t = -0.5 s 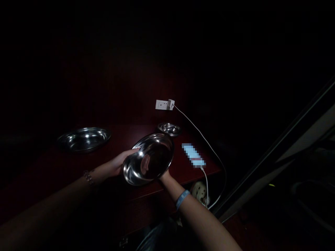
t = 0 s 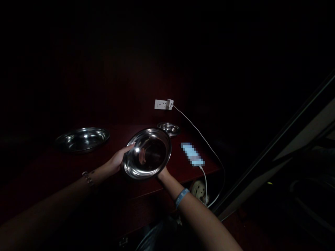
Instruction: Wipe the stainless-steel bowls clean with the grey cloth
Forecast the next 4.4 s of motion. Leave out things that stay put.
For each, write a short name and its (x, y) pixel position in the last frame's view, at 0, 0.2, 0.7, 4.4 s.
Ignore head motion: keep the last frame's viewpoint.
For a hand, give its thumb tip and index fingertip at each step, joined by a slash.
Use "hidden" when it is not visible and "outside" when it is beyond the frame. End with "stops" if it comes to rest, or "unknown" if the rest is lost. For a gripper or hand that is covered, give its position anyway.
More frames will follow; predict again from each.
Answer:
medium stainless-steel bowl: (147, 153) (142, 144) (130, 135) (148, 146)
small stainless-steel bowl: (169, 129) (169, 129) (169, 129) (145, 137)
grey cloth: hidden hidden (147, 151) (138, 162)
left hand: (136, 145)/(141, 146) (130, 141)/(134, 141) (120, 141)/(124, 137) (131, 138)/(138, 142)
right hand: (152, 146)/(150, 143) (155, 145)/(150, 144) (152, 149)/(150, 147) (160, 138)/(157, 144)

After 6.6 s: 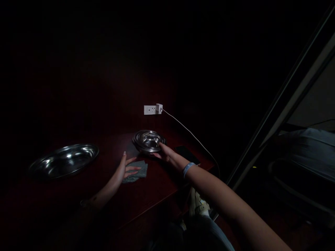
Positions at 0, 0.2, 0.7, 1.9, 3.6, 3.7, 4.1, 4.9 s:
medium stainless-steel bowl: (151, 142) (153, 138) (158, 134) (164, 140) stops
small stainless-steel bowl: (151, 138) (154, 134) (158, 131) (163, 135) stops
large stainless-steel bowl: (65, 161) (65, 161) (65, 161) (65, 161) hidden (110, 147) (137, 152) (136, 158)
grey cloth: (136, 172) (136, 172) (136, 172) (136, 172) (142, 155) (136, 159) (148, 155) (144, 166)
left hand: (126, 150)/(130, 151) (128, 151)/(131, 151) (135, 154)/(134, 155) (136, 158)/(137, 156) unknown

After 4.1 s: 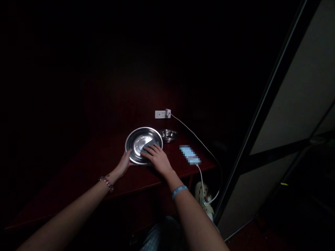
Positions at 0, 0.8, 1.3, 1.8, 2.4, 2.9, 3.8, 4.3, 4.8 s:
grey cloth: (150, 146) (148, 156) (136, 163) (153, 146) (134, 153) (134, 161) hidden hidden (160, 142)
left hand: (133, 149)/(135, 148) (130, 145)/(133, 146) (130, 146)/(132, 148) (130, 144)/(134, 144) (128, 144)/(135, 145) (119, 142)/(126, 144) (128, 144)/(137, 147) (144, 162)/(140, 145) (142, 156)/(142, 157)
right hand: (148, 157)/(141, 153) (143, 164)/(143, 161) (140, 165)/(134, 160) (150, 153)/(145, 148) (136, 158)/(130, 149) (136, 166)/(135, 161) (155, 147)/(157, 140) unknown

